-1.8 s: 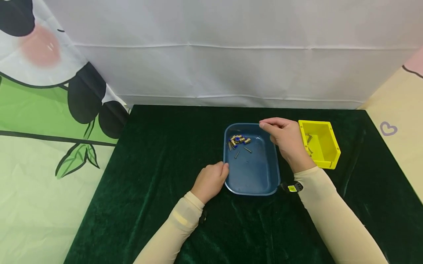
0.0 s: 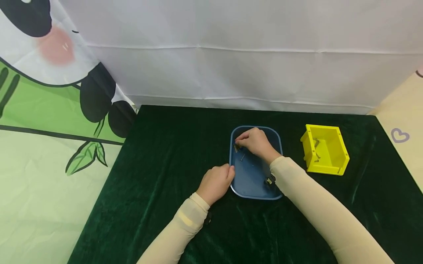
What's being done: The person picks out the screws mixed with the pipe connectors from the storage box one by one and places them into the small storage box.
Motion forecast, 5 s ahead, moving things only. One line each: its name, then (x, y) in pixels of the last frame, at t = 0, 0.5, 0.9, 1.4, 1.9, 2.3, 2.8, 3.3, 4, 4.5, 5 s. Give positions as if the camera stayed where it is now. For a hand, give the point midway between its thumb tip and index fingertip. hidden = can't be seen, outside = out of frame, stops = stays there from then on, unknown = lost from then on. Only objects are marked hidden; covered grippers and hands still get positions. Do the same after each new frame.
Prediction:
small metal screw: (236, 148) (235, 147) (238, 145) (241, 141) (244, 137) (265, 135) (310, 140) (328, 143) (318, 158) stops
right hand: (230, 143) (229, 145) (229, 145) (230, 145) (239, 134) (262, 129) (304, 134) (327, 138) (326, 145) (315, 139) (271, 133)

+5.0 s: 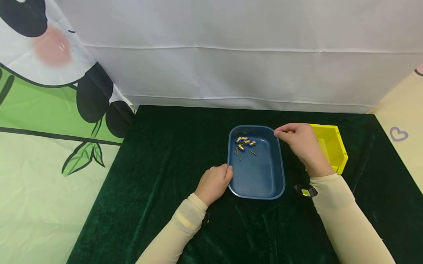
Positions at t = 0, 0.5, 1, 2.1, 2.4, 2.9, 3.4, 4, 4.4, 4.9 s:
small metal screw: (241, 157) (241, 157) (241, 157) hidden hidden hidden (249, 136) (293, 139) (315, 143) (327, 146)
right hand: (269, 132) (237, 139) (230, 151) (230, 156) (230, 156) (233, 151) (245, 141) (287, 143) (310, 147) (321, 149)

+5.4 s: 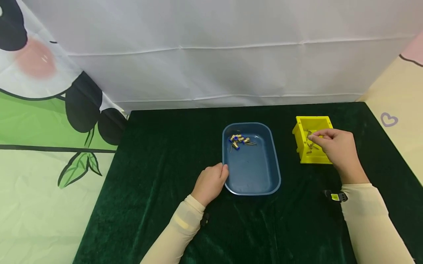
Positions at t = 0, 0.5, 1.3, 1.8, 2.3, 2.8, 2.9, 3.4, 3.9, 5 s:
small metal screw: (231, 147) (231, 147) (231, 147) (231, 147) (231, 147) (231, 149) (231, 149) (231, 150) (237, 140) (305, 135)
right hand: (305, 135) (264, 128) (232, 134) (225, 137) (225, 142) (224, 142) (225, 143) (227, 145) (233, 137) (302, 130)

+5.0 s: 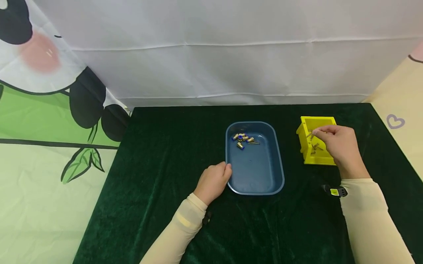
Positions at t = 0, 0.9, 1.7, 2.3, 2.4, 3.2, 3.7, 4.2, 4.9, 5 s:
right hand: (307, 130) (319, 134) (276, 135) (253, 134) (253, 134) (252, 128) (245, 126) (245, 133) (250, 139) (249, 139)

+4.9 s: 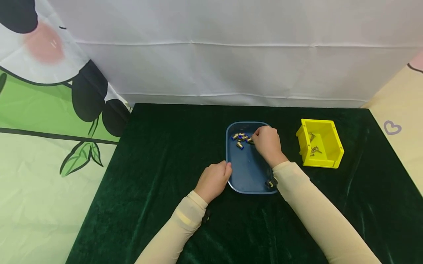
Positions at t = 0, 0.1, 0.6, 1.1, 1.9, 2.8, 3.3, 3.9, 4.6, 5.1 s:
small metal screw: hidden hidden hidden hidden hidden (252, 140) (257, 136) (285, 133) (326, 133) (336, 136)
right hand: (250, 139) (250, 139) (249, 140) (250, 140) (247, 141) (250, 141) (256, 133) (283, 130) (325, 130) (335, 134)

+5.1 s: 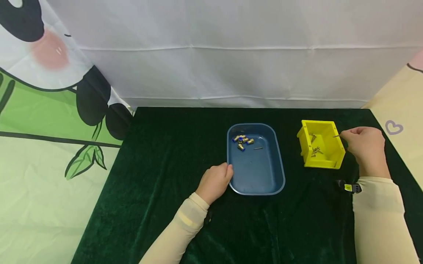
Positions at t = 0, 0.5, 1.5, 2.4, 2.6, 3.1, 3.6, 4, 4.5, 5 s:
small metal screw: (336, 136) (332, 138) hidden (321, 156) stops
right hand: (335, 134) (331, 135) (297, 126) (253, 131) (250, 133) (253, 144) (254, 145) (254, 144) (253, 143) (251, 143)

